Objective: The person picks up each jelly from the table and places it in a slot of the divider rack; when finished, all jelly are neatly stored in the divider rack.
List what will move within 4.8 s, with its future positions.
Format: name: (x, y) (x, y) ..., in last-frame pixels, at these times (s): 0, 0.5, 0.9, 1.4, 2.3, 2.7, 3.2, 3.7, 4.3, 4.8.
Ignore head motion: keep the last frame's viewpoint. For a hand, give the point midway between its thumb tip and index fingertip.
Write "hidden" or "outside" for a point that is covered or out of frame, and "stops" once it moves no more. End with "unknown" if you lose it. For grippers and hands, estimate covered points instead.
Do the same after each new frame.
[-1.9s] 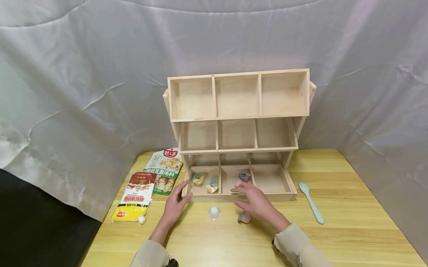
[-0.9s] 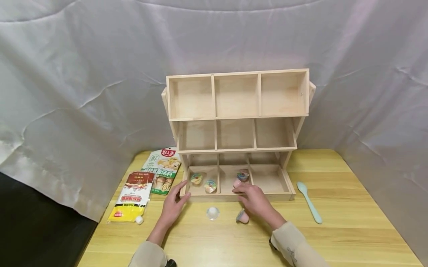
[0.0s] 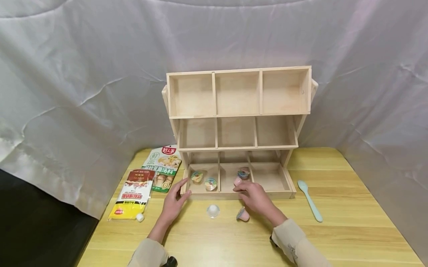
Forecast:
pink jelly cup with blue lid: (243, 215) (243, 215) (242, 215) (248, 201) (262, 177) (266, 171) stops
right hand: (237, 193) (239, 204) (240, 213) (245, 201) (261, 173) (268, 169) (268, 165) (267, 165) (266, 168) (265, 170)

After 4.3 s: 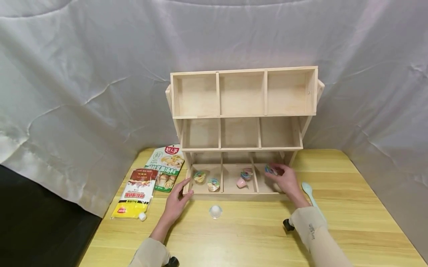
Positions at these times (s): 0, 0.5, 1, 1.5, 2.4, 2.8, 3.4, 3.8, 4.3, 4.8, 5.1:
right hand: (269, 169) (269, 171) (268, 173) (267, 175) (259, 171) (227, 189) (214, 207) (214, 210) (215, 212) stops

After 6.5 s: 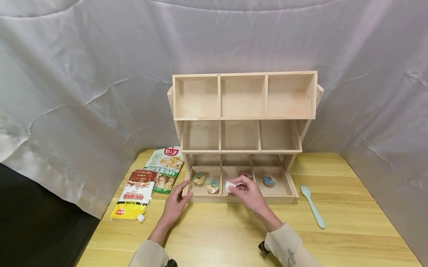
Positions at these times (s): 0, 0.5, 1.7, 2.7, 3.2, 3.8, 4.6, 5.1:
white jelly cup: (230, 187) (230, 188) (234, 190) (233, 190) (237, 190) (242, 187) (243, 186) (260, 180)
right hand: (230, 186) (231, 188) (233, 186) (234, 191) (237, 191) (243, 188) (243, 187) (258, 180)

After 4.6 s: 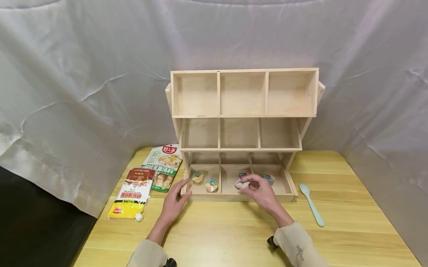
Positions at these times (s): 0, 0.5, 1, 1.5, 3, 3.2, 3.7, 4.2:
white jelly cup: (242, 185) (260, 179) (276, 174) (277, 174) (266, 181) stops
right hand: (242, 186) (257, 178) (273, 173) (275, 173) (262, 184) stops

